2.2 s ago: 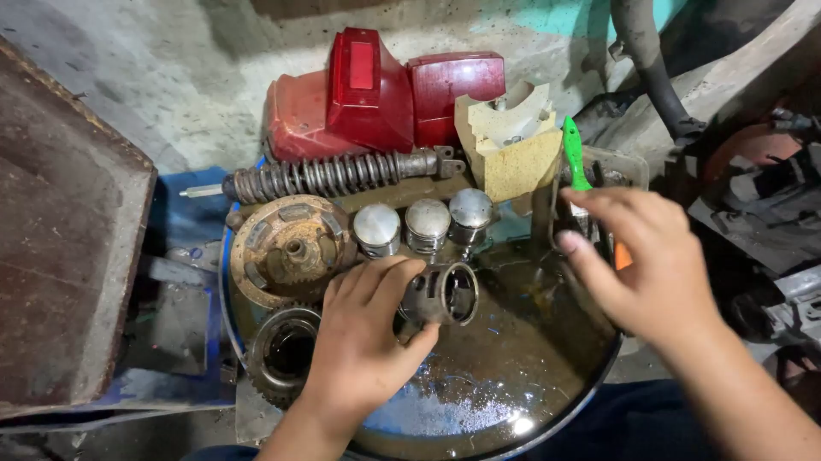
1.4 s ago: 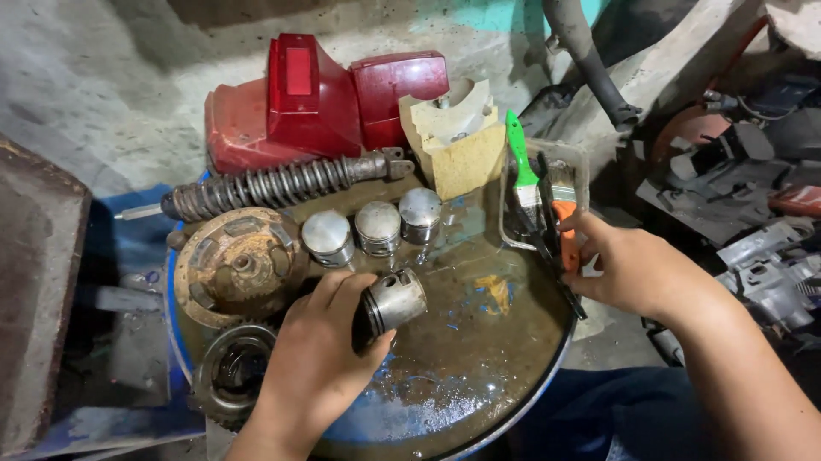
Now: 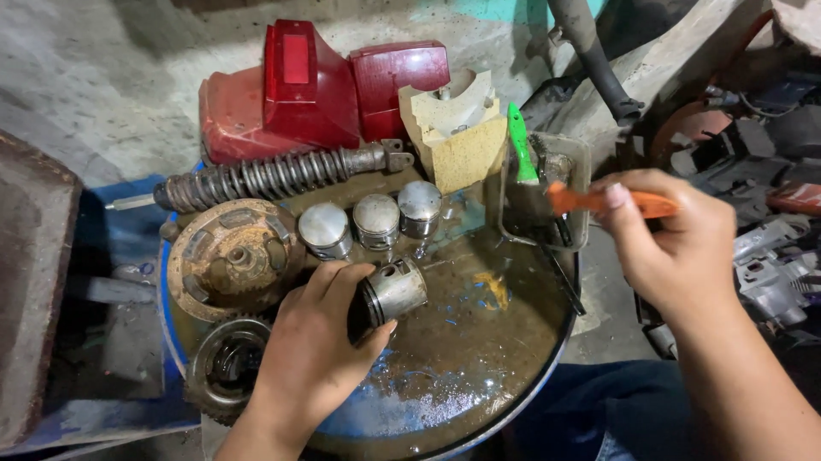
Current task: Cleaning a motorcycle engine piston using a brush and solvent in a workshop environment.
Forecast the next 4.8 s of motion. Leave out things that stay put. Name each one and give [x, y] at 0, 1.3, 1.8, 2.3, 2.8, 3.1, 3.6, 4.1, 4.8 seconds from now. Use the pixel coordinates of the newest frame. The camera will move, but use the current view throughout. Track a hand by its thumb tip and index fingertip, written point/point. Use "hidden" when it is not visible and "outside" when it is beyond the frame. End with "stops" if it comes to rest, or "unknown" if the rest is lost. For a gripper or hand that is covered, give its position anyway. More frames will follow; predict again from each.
metal piston with side ports: [390, 292] [373, 279] stops
orange-handled paintbrush: [584, 201] [507, 279] [524, 254] [495, 275] [500, 275] [482, 287] [494, 272] [544, 232] [574, 177]
left hand: [389, 326]/[369, 270] [375, 317]/[348, 256] stops
right hand: [611, 188]/[601, 193] [502, 268]/[515, 280] [532, 237]/[542, 247] [503, 251]/[503, 275] [501, 255]/[516, 279] [490, 261]/[481, 283] [498, 242]/[493, 266] [559, 192]/[558, 224] [591, 169]/[589, 174]

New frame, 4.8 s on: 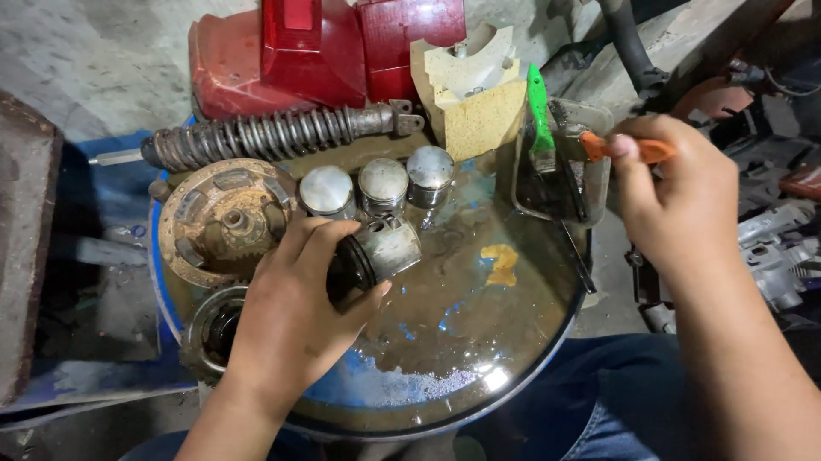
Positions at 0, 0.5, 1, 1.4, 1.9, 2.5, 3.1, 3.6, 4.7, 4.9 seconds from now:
metal piston with side ports: [382, 251] [384, 252] [383, 251] [384, 251] [381, 250] [381, 249] [347, 242] [362, 244] [388, 240] [389, 238]
orange-handled paintbrush: [600, 147] [583, 177] [571, 182] [571, 182] [571, 182] [571, 182] [571, 182] [571, 182] [594, 172] [535, 230]
left hand: [381, 292]/[355, 229] [383, 292]/[356, 228] [381, 291]/[356, 227] [382, 291]/[355, 228] [382, 289]/[353, 225] [380, 289]/[351, 226] [351, 284]/[314, 222] [361, 286]/[329, 224] [391, 282]/[354, 220] [391, 278]/[356, 219]
right hand: [620, 139]/[615, 144] [572, 197]/[575, 172] [503, 262]/[501, 247] [492, 258]/[508, 265] [492, 273]/[499, 264] [459, 298]/[461, 285] [441, 261]/[429, 245] [479, 237]/[474, 210] [590, 182]/[587, 165] [535, 240]/[536, 229]

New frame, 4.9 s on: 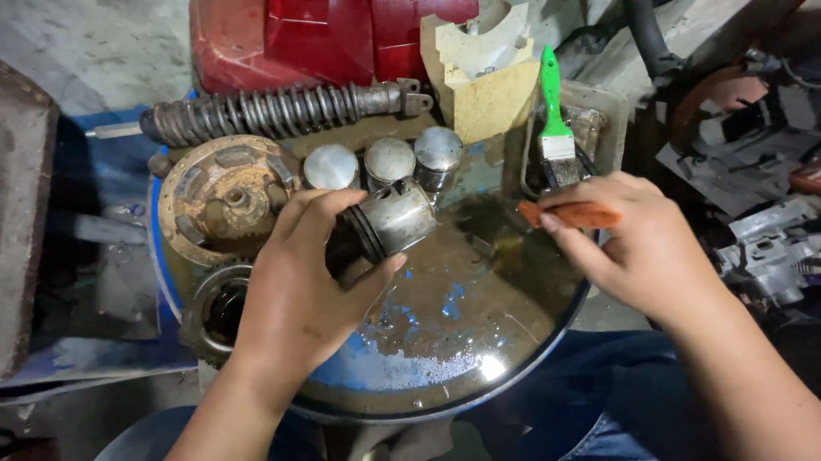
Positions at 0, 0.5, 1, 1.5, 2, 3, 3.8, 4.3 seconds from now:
metal piston with side ports: [395, 220] [399, 223] [393, 217] [402, 227] [430, 257] stops
orange-handled paintbrush: [545, 215] [512, 239] [527, 223] [599, 161] [628, 203] [610, 247] [589, 231] [577, 227]
left hand: [397, 261]/[361, 200] [399, 264]/[367, 202] [397, 256]/[370, 208] [412, 272]/[399, 230] [440, 292]/[411, 234] [429, 296]/[408, 232] [440, 291]/[422, 245] [438, 292]/[416, 241]
right hand: [545, 225]/[546, 215] [513, 245]/[505, 239] [523, 224]/[522, 238] [622, 145]/[603, 146] [676, 203]/[644, 187] [649, 270]/[606, 239] [603, 237]/[572, 219] [588, 234]/[567, 212]

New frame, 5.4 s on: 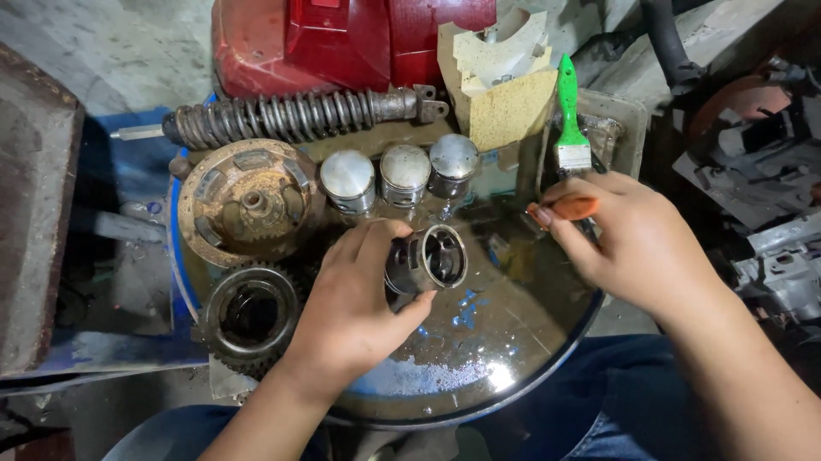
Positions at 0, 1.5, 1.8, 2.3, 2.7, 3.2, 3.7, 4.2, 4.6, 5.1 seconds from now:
metal piston with side ports: [426, 260] [438, 269] [448, 273] [445, 274] [442, 267] [438, 263] [434, 255] [429, 253] [428, 253] [440, 253]
orange-handled paintbrush: [549, 214] [628, 234] [632, 243] [567, 248] [572, 246] [557, 253] [517, 247] [503, 252] [507, 250] [515, 237]
left hand: [428, 293]/[410, 237] [451, 301]/[423, 269] [462, 308]/[441, 262] [445, 306]/[433, 247] [439, 298]/[424, 244] [438, 291]/[420, 239] [435, 281]/[418, 233] [426, 278]/[415, 232] [426, 273]/[413, 228] [428, 279]/[418, 228]
right hand: [540, 217]/[551, 215] [656, 238]/[629, 218] [671, 250]/[633, 230] [565, 244]/[549, 241] [570, 243]/[552, 233] [552, 257]/[535, 244] [517, 245]/[502, 236] [503, 248]/[486, 247] [510, 244]/[491, 248] [530, 225]/[507, 231]

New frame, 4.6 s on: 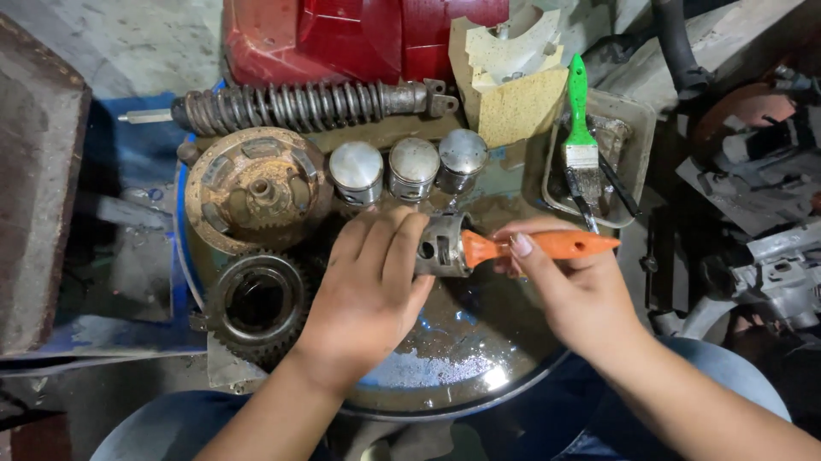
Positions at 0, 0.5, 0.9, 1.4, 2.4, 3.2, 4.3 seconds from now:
metal piston with side ports: [436, 246] [449, 247] [450, 249] [448, 251] [440, 245] [457, 261] [457, 262]
orange-handled paintbrush: [516, 246] [524, 233] [533, 230] [535, 248] [622, 203] [672, 192] [557, 229]
left hand: [433, 266]/[423, 221] [435, 273]/[428, 221] [439, 276]/[430, 222] [438, 274]/[429, 227] [434, 271]/[421, 213] [433, 291]/[444, 222] [458, 298]/[440, 236]
right hand: [519, 240]/[498, 243] [539, 222]/[516, 227] [544, 219]/[522, 225] [531, 247]/[514, 241] [666, 187]/[636, 189] [701, 182]/[708, 158] [574, 204]/[559, 228]

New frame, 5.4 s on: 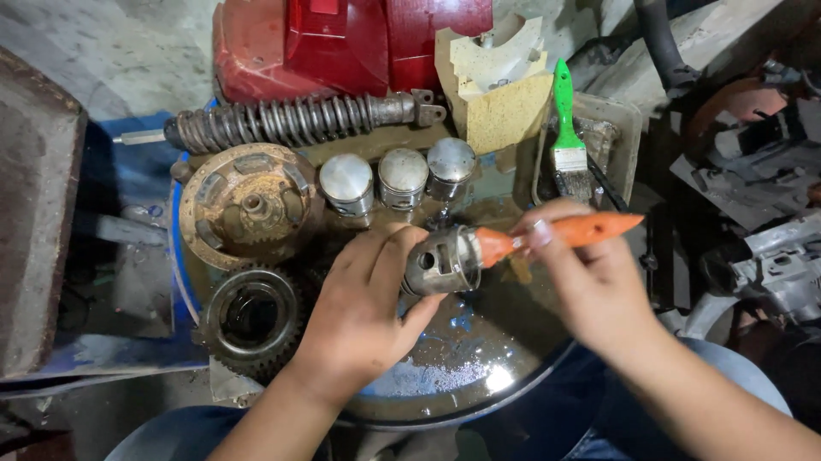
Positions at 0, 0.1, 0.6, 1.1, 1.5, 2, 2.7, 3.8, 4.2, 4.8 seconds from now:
orange-handled paintbrush: [529, 239] [508, 252] [525, 240] [506, 256] [503, 254] [692, 116] [635, 155] [585, 171] stops
thin black stick tool: [602, 179] [602, 179] [602, 179] [602, 179] [602, 179] [602, 179] [602, 179] [637, 175] [659, 140] [691, 132]
left hand: [439, 288]/[424, 241] [432, 295]/[421, 239] [434, 289]/[413, 233] [426, 287]/[413, 234] [428, 292]/[413, 233] [429, 287]/[409, 227] [436, 294]/[411, 231] stops
right hand: [536, 229]/[518, 236] [517, 241]/[495, 250] [541, 222]/[515, 237] [513, 253]/[494, 254] [515, 247]/[491, 253] [721, 101]/[719, 92] [620, 163]/[618, 148] [627, 192]/[641, 181] [679, 155]/[678, 145] [693, 119]/[698, 124]

